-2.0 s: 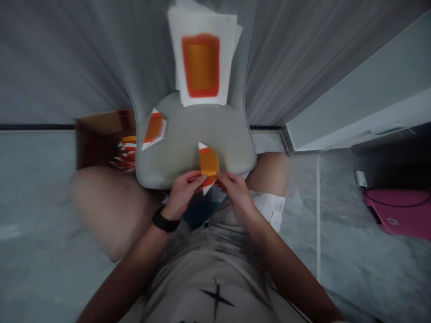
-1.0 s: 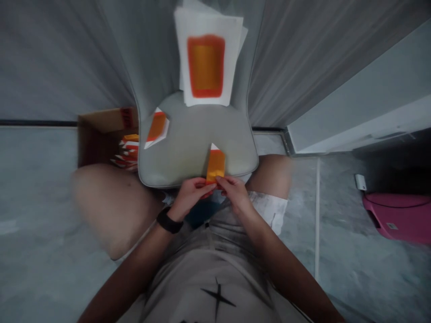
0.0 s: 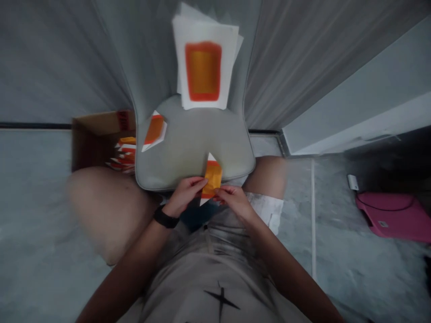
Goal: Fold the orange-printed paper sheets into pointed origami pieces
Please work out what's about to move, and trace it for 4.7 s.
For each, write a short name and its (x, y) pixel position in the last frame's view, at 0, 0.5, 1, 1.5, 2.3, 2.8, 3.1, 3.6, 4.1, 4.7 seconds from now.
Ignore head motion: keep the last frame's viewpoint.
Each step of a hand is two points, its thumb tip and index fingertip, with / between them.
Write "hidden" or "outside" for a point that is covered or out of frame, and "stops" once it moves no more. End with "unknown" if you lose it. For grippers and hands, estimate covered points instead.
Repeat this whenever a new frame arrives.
folded orange and white paper piece: (212, 179) (213, 179) (211, 183) (207, 184) (204, 185) (202, 186) (208, 165) (202, 157) (209, 164) (211, 168)
left hand: (211, 179)/(212, 182) (213, 177)/(214, 178) (212, 175)/(213, 174) (208, 169)/(209, 170) (201, 165)/(206, 166) (195, 160)/(199, 163) (188, 167)/(197, 171) (192, 164)/(197, 173) (202, 170)/(203, 176) (201, 171)/(203, 180)
right hand: (213, 188)/(212, 191) (218, 177)/(216, 182) (217, 179)/(213, 179) (214, 179)/(211, 179) (209, 179)/(207, 178) (209, 178)/(205, 178) (215, 176)/(208, 169) (211, 169)/(213, 177) (214, 167)/(213, 177) (227, 165)/(226, 175)

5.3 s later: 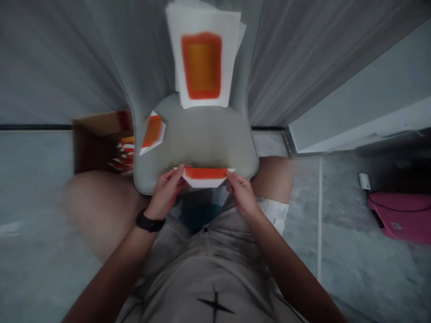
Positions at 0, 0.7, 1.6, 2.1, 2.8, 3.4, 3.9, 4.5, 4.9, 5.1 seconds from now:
folded orange and white paper piece: (205, 176) (199, 173) (202, 196) (185, 171) (213, 177) (197, 155) (192, 154) (163, 142) hidden hidden
folded orange and white paper piece: (152, 132) (152, 132) (152, 132) (152, 132) (165, 134) (173, 150) (169, 144) (151, 139) (149, 134) (150, 132)
left hand: (183, 164)/(189, 167) (169, 170)/(175, 164) (190, 191)/(193, 186) (169, 165)/(174, 167) (158, 138)/(161, 130) (174, 155)/(160, 152) (171, 146)/(168, 149) (148, 142)/(145, 138) (144, 140)/(141, 124) (153, 150)/(162, 139)
right hand: (228, 169)/(232, 185) (224, 169)/(218, 176) (217, 177)/(208, 172) (186, 164)/(188, 171) (215, 173)/(215, 179) (203, 155)/(199, 157) (192, 152)/(190, 151) (165, 139)/(166, 139) (172, 144)/(168, 147) (194, 162)/(193, 164)

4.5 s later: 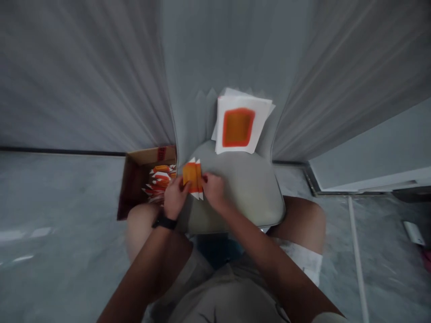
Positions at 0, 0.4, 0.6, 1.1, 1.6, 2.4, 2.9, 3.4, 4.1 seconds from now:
folded orange and white paper piece: (200, 180) hidden hidden hidden hidden hidden (197, 170) (188, 180) (185, 179)
folded orange and white paper piece: (191, 178) (193, 177) (193, 174) (191, 170) (191, 169) (189, 180) (192, 180) (213, 176) (197, 171)
left hand: (190, 181)/(187, 176) (189, 182)/(189, 169) (193, 189)/(202, 179) (204, 184)/(200, 169) (202, 188)/(199, 173) (193, 196)/(193, 186) (185, 180)/(182, 179) (187, 173)/(180, 175) (183, 172)/(184, 174)
right hand: (203, 178)/(202, 177) (209, 184)/(204, 185) (228, 204)/(225, 204) (234, 207)/(228, 207) (191, 181)/(186, 171) (195, 169)/(198, 157) (195, 179)/(196, 182) (211, 174)/(211, 177) (197, 172)/(198, 171)

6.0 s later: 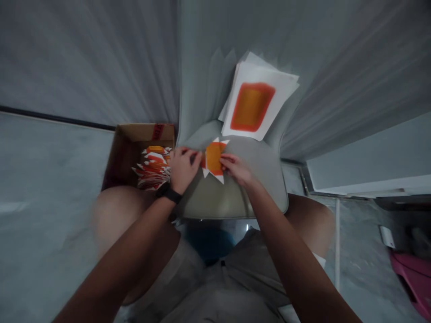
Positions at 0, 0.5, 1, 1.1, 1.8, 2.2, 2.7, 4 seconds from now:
folded orange and white paper piece: (214, 159) (244, 170) (210, 160) (208, 160) (204, 175) (204, 175) (204, 175) hidden
folded orange and white paper piece: (205, 163) (214, 156) (190, 158) (189, 158) (192, 163) (187, 171) (185, 169) (216, 164)
left hand: (202, 155)/(198, 155) (211, 160)/(207, 159) (183, 164)/(176, 160) (183, 164)/(174, 159) (186, 178)/(190, 173) (178, 186)/(182, 181) (177, 177)/(176, 174) (207, 176)/(206, 166)
right hand: (220, 159)/(220, 157) (244, 169)/(242, 167) (212, 159)/(213, 158) (210, 159)/(213, 158) (209, 158)/(203, 149) (204, 166)/(201, 168) (194, 163)/(195, 159) (214, 156)/(213, 160)

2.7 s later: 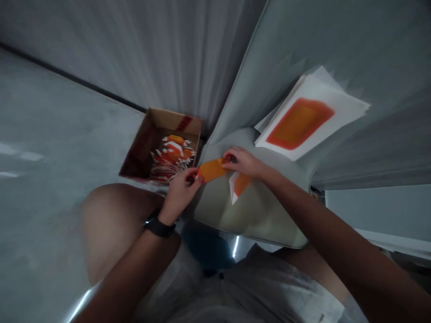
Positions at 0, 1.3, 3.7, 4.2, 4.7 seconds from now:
folded orange and white paper piece: (211, 170) (245, 173) (238, 155) stops
white paper sheet with orange print: (300, 124) (300, 124) (286, 121) (320, 115) (268, 199)
left hand: (203, 175)/(201, 172) (235, 183)/(235, 172) (228, 207)/(226, 201) (231, 199)/(231, 192) (246, 210)/(244, 182)
right hand: (222, 165)/(222, 160) (244, 162)/(242, 167) (341, 106)/(338, 107) (383, 109)/(375, 96) (306, 245)/(294, 238)

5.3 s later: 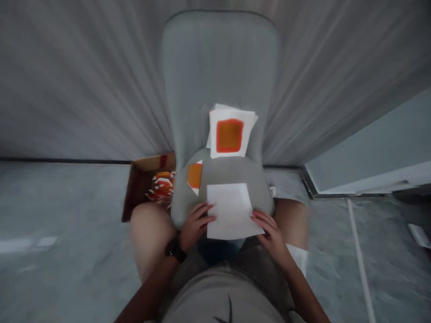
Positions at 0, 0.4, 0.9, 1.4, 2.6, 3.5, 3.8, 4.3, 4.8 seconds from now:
white paper sheet with orange print: (230, 211) (230, 201) (229, 198) stops
left hand: (207, 220)/(216, 218) (215, 202)/(214, 194) (223, 212)/(226, 200) (223, 211)/(226, 200) (224, 209)/(224, 196) (226, 213)/(223, 196) (226, 215)/(223, 196) (227, 215)/(223, 196) (228, 223)/(227, 205)
right hand: (256, 228)/(249, 220) (248, 202)/(249, 210) (244, 198)/(248, 187) (239, 206)/(239, 194) (238, 202)/(238, 190) (238, 202)/(238, 189) (228, 207)/(230, 191) (240, 213)/(246, 198) (241, 212)/(245, 198)

